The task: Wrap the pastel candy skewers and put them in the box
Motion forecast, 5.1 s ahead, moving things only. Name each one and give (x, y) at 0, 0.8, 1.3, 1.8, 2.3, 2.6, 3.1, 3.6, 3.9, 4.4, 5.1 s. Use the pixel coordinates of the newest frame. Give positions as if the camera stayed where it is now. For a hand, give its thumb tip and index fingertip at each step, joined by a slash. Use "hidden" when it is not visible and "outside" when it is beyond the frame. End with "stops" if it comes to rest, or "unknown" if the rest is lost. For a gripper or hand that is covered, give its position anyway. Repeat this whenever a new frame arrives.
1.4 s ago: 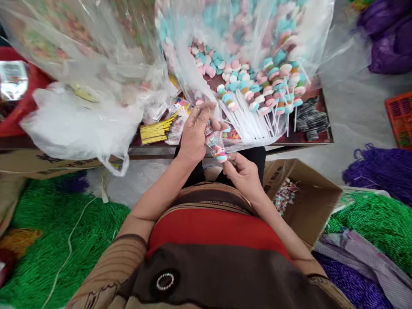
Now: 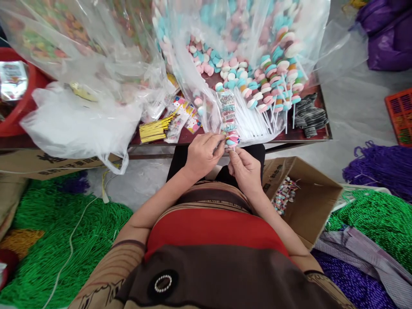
pastel candy skewer: (230, 125) (219, 124) (220, 119) (229, 131) (228, 132) (226, 132) (227, 134) stops
clear printed candy wrapper: (229, 117) (217, 120) (220, 111) (233, 126) (230, 129) (227, 128) (228, 131) (232, 129) stops
left hand: (223, 141)/(224, 140) (217, 140)/(216, 144) (218, 133)/(216, 123) (224, 144)/(224, 134) (225, 142)/(221, 138) (226, 141)/(220, 137) (225, 144)/(220, 139) (223, 148)/(221, 137) (223, 147)/(219, 139) (220, 148)/(221, 138) (226, 147)/(224, 136)
right hand: (230, 151)/(223, 153) (224, 136)/(229, 155) (217, 152)/(217, 157) (228, 143)/(224, 146) (222, 151)/(223, 154) (226, 143)/(226, 142) (228, 146)/(227, 149) (229, 149)/(228, 151) (226, 149)/(226, 150) (228, 147)/(228, 144) (230, 147)/(227, 151)

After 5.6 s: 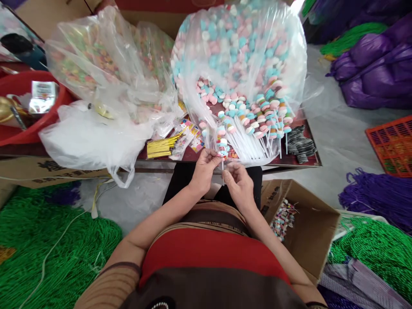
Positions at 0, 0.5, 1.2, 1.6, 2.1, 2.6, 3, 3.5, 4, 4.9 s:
pastel candy skewer: (222, 141) (222, 144) (216, 146) (220, 148) (226, 147) (228, 149) (226, 148) (213, 155) (213, 153) (235, 144)
clear printed candy wrapper: (221, 137) (220, 140) (214, 143) (218, 145) (227, 144) (229, 146) (222, 141) (211, 152) (210, 149) (238, 140)
left hand: (223, 158)/(215, 156) (224, 161)/(222, 162) (219, 162)/(217, 162) (225, 163)/(218, 160) (222, 161)/(216, 161) (219, 164)/(216, 169) (226, 173)/(223, 176) (213, 141)/(216, 144) (213, 140)/(214, 141) (217, 159)/(220, 156)
right hand: (223, 170)/(225, 166) (228, 165)/(224, 170) (236, 163)/(231, 160) (230, 162)/(226, 163) (225, 170)/(223, 172) (216, 175)/(218, 179) (236, 170)/(233, 173) (228, 169)/(230, 162) (228, 171)/(224, 163) (227, 151)/(226, 154)

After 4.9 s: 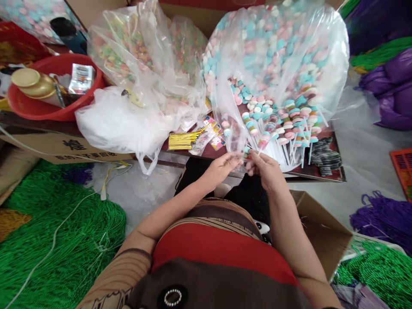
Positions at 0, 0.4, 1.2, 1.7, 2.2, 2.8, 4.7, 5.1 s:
pastel candy skewer: (257, 146) (260, 136) stops
clear printed candy wrapper: (261, 142) (260, 133) stops
dark gray cloth: (325, 156) (325, 156) (312, 146) (296, 168) (241, 170) (249, 186) (231, 149) (263, 162)
left hand: (242, 158)/(243, 156) (244, 160)/(244, 158) (248, 166)/(249, 165) (271, 172)/(269, 154) (257, 156)/(254, 153) (280, 186)/(273, 182) unknown
right hand: (251, 152)/(247, 155) (291, 172)/(299, 166) (327, 153)/(330, 148) (324, 162)/(306, 167) (242, 170)/(232, 170) (265, 183)/(271, 149) (244, 176)/(238, 163) (294, 170)/(290, 160)

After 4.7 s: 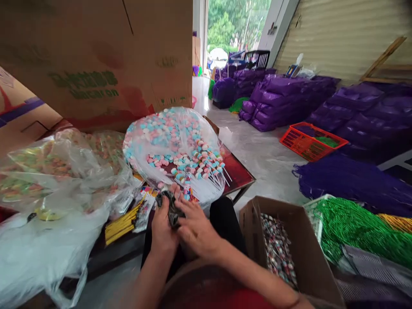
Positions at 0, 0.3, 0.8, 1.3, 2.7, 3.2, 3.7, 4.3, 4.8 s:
pastel candy skewer: (187, 186) (187, 186) (187, 186) (190, 184) (189, 175) (190, 179) (181, 188) (203, 210) (188, 204)
clear printed candy wrapper: (187, 184) (187, 184) (187, 184) (190, 180) (188, 173) (186, 172) (178, 182) (204, 204) (190, 201)
dark gray cloth: (170, 209) (204, 201) (237, 164) stops
right hand: (178, 230)/(173, 221) (212, 200)/(209, 193) (241, 172)/(236, 168) (189, 202)/(193, 203) (194, 187)/(192, 181) (199, 197)/(195, 190) (191, 206)/(191, 209) (209, 208)/(198, 193) (182, 213)/(183, 200)

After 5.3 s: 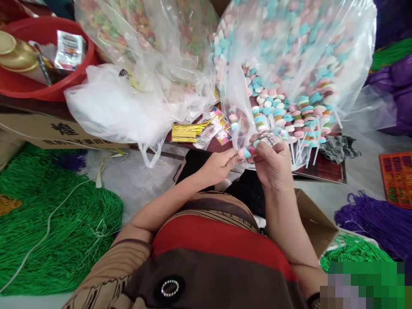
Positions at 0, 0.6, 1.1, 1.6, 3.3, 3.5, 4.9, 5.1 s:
pastel candy skewer: (257, 146) (173, 107) (185, 108) (224, 113) (246, 150) (239, 132) (313, 238) hidden
clear printed candy wrapper: (263, 142) (173, 101) (185, 103) (225, 108) (247, 147) (240, 128) (313, 240) hidden
left hand: (247, 157)/(236, 165) (178, 117)/(181, 132) (186, 119)/(190, 131) (222, 129)/(216, 140) (247, 149)/(249, 172) (224, 117)/(245, 147) (214, 115)/(211, 116) (210, 114)/(211, 116)
right hand: (256, 139)/(255, 141) (216, 118)/(210, 121) (221, 113)/(222, 116) (224, 137)/(223, 140) (255, 130)/(250, 136) (247, 142)/(240, 145) unknown

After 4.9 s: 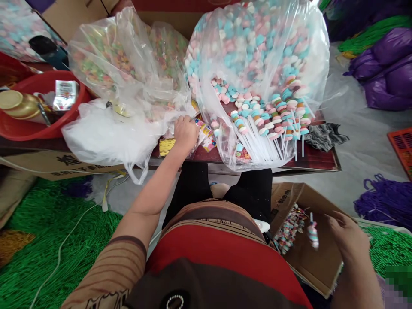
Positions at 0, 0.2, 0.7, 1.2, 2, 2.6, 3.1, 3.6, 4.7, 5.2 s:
clear printed candy wrapper: hidden hidden (202, 124) (243, 156) (240, 162) (232, 151) (225, 150) (212, 138) (224, 153) (226, 155)
pastel candy skewer: (239, 123) (239, 123) (239, 123) (239, 123) (239, 123) (239, 123) (240, 123) (248, 117) (264, 158) (264, 161)
left hand: (197, 126)/(195, 127) (194, 126)/(196, 127) (199, 122)/(200, 123) (242, 155)/(241, 155) (245, 160)/(229, 169) (230, 148)/(223, 154) (215, 145)/(215, 145) (208, 142)/(207, 143) (217, 153)/(219, 153) (219, 155)/(221, 156)

